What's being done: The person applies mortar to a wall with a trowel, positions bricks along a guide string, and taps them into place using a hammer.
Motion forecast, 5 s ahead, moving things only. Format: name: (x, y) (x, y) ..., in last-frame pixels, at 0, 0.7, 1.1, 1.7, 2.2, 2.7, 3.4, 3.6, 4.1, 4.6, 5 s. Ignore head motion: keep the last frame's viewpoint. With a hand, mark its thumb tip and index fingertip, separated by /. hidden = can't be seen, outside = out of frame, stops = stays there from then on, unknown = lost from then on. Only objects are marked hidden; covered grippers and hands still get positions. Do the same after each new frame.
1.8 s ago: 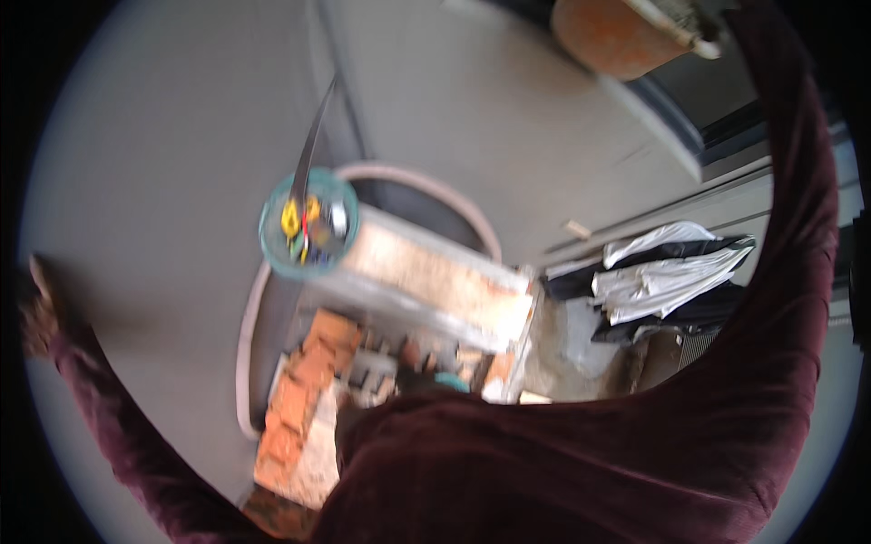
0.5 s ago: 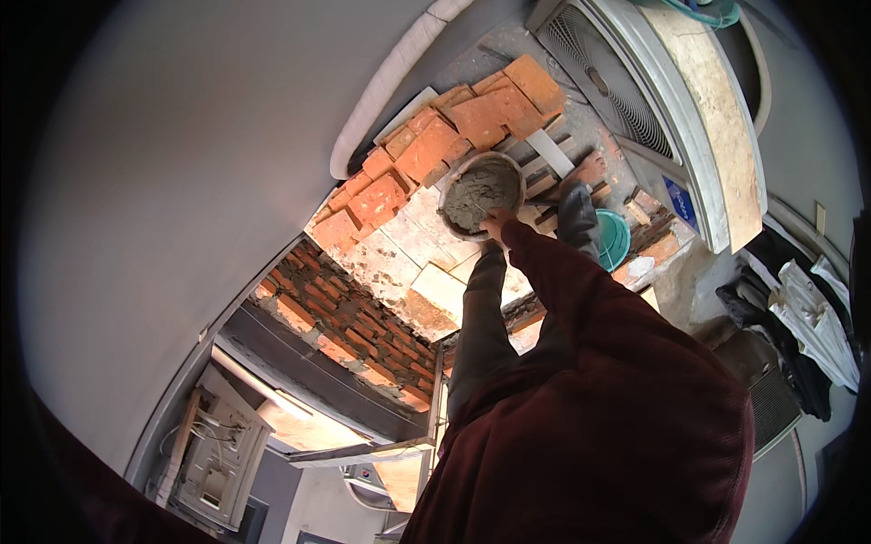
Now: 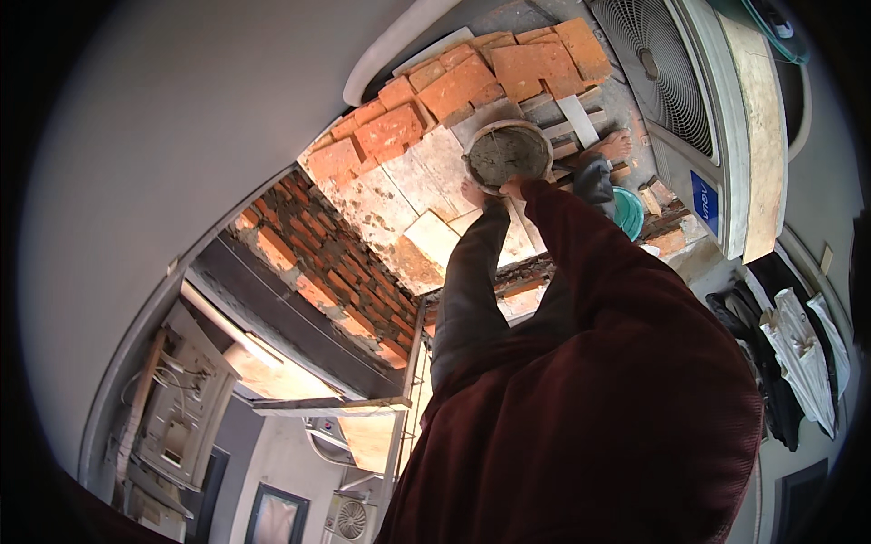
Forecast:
mortar bucket: (508, 156) (503, 168) (503, 168) (474, 180) (408, 231) (386, 240) stops
wooden-handled trowel: hidden (591, 228) (591, 228) (604, 258) (587, 212) (416, 226) (407, 235) (414, 245) (415, 218) (424, 232) (427, 218)
right hand: (497, 192)/(503, 188) (627, 247)/(626, 247) (571, 243)/(576, 246) (622, 286)/(620, 286) (618, 263)/(620, 250) (441, 235)/(431, 215) (406, 239)/(418, 238) (407, 245)/(421, 247) (424, 220)/(420, 206) (428, 240)/(428, 223) (441, 235)/(434, 221)

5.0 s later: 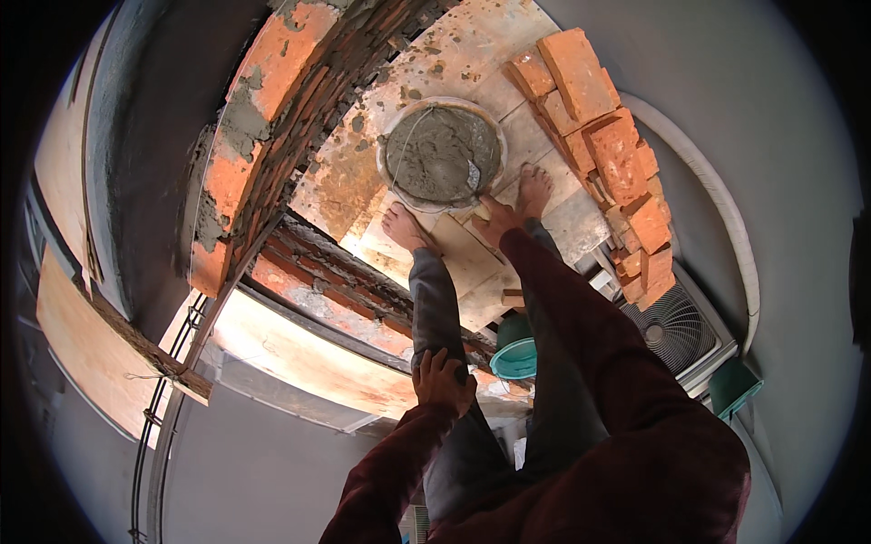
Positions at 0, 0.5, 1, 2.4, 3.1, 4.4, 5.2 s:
wooden-handled trowel: (470, 180) (475, 199) (409, 45) (469, 173) (475, 209) (488, 130) (498, 158)
left hand: (472, 379)/(459, 364) (454, 375)/(445, 358) (451, 349)/(433, 333) (460, 372)/(448, 357) (457, 368)/(445, 353) (454, 368)/(443, 351) (456, 374)/(446, 360)
right hand: (471, 217)/(478, 195) (495, 240)/(500, 222) (433, 189)/(451, 153) (488, 202)/(489, 182) (508, 262)/(510, 231) (523, 168)/(515, 145) (519, 202)/(532, 188)

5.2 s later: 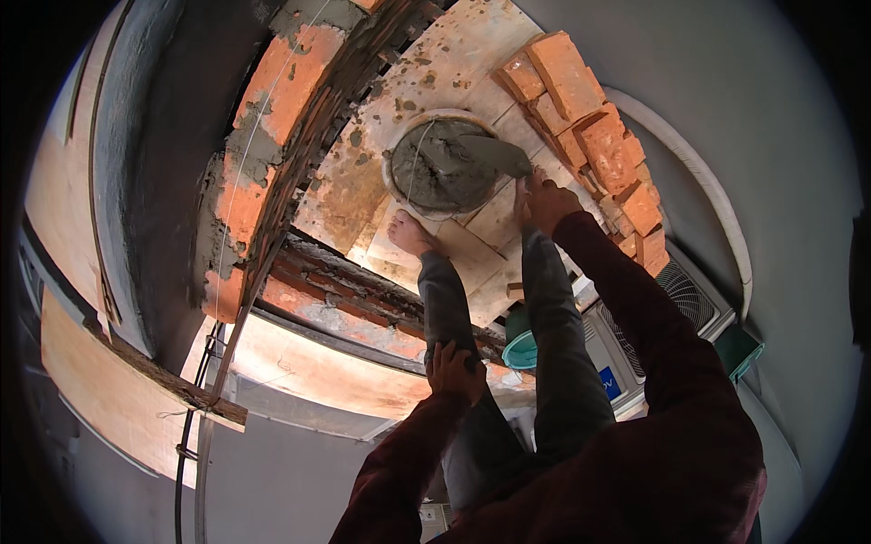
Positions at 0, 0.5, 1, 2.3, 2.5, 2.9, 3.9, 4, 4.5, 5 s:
wooden-handled trowel: (505, 159) (468, 173) (491, 193) (439, 3) outside outside outside outside outside (516, 145)
left hand: (480, 367)/(469, 354) (478, 370)/(468, 357) (473, 367)/(464, 354) (468, 350)/(458, 340) (470, 349)/(461, 341) (478, 349)/(469, 339) (469, 351)/(460, 342) (468, 353)/(460, 344) (469, 358)/(460, 348) (474, 360)/(465, 349)
right hand: (527, 200)/(538, 186) (474, 204)/(485, 189) (504, 231)/(511, 217) (490, 54)/(503, 41) outside outside outside outside outside (546, 190)/(551, 164)

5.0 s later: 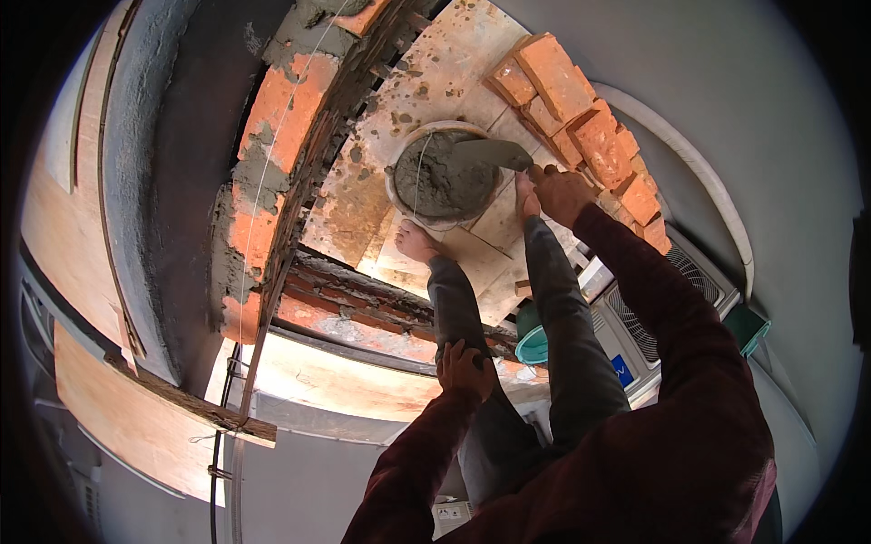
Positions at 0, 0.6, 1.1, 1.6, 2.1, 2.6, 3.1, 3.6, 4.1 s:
wooden-handled trowel: (504, 156) (463, 188) (491, 224) outside (481, 13) outside outside outside (439, 9)
right hand: (537, 196)/(538, 170) (474, 215)/(479, 196) (512, 266)/(516, 241) outside (500, 60)/(511, 64) outside outside outside (461, 36)/(458, 43)

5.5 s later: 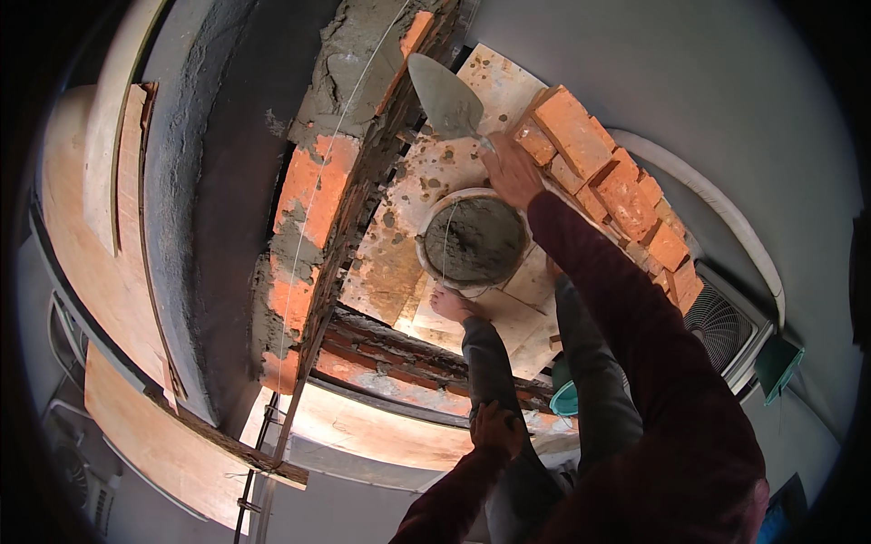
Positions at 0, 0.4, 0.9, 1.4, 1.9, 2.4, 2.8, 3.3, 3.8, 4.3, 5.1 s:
wooden-handled trowel: (455, 109) (522, 230) (475, 263) (517, 275) (465, 84) (436, 73) (391, 124) (415, 113) (418, 51) (375, 153) (521, 224)
left hand: (518, 423)/(511, 414) (516, 422)/(510, 414) (515, 427)/(508, 418) (510, 428)/(503, 418) (500, 417)/(494, 409) (501, 422)/(494, 413) (500, 423)/(496, 415) (511, 422)/(506, 414) (520, 419)/(517, 412) (523, 417)/(520, 410) (528, 419)/(526, 413)
right hand: (484, 153)/(490, 145) (549, 265)/(548, 240) (487, 290)/(491, 269) (543, 306)/(540, 287) (440, 164)/(461, 142) (446, 109)/(437, 119) (407, 153)/(392, 172) (448, 124)/(437, 145) (437, 70)/(438, 97) (415, 176)/(418, 188) (557, 248)/(555, 233)

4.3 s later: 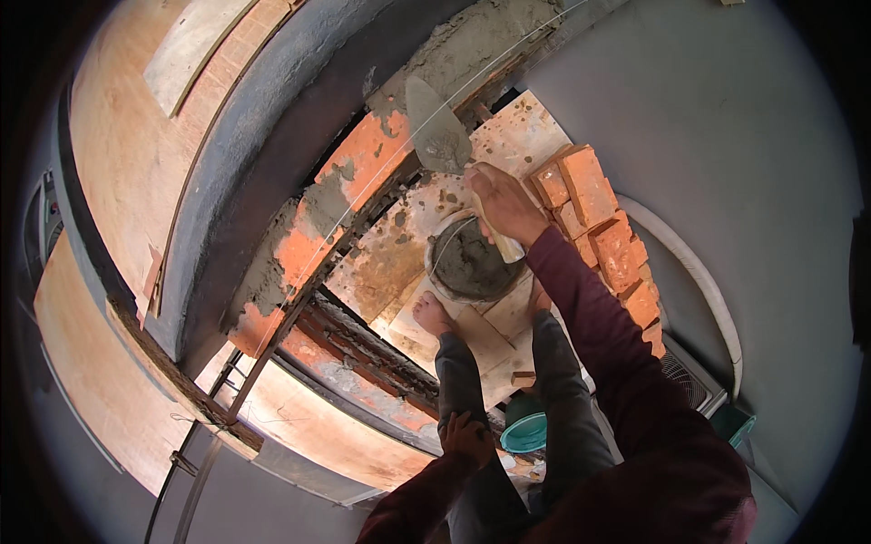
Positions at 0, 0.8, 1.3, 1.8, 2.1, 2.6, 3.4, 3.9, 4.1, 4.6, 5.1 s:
wooden-handled trowel: (446, 143) (528, 251) (499, 277) (486, 283) (507, 277) (519, 267) (481, 56) (494, 23) (584, 130) (492, 81) (433, 167)
left hand: (486, 434)/(483, 428) (491, 437)/(489, 432) (490, 440)/(487, 434) (489, 443)/(485, 435) (490, 438)/(486, 430) (503, 432)/(496, 423) (519, 416)/(509, 411) (518, 419)/(509, 411) (512, 422)/(504, 413) (518, 456)/(511, 447) (507, 492)/(506, 492)
right hand: (475, 172)/(469, 186) (555, 280)/(555, 267) (513, 299)/(520, 289) (502, 303)/(505, 287) (530, 302)/(530, 292) (554, 287)/(548, 275) (604, 74)/(585, 55) (597, 64)/(584, 45) (637, 170)/(635, 152) (524, 99)/(537, 103) (457, 198)/(468, 200)

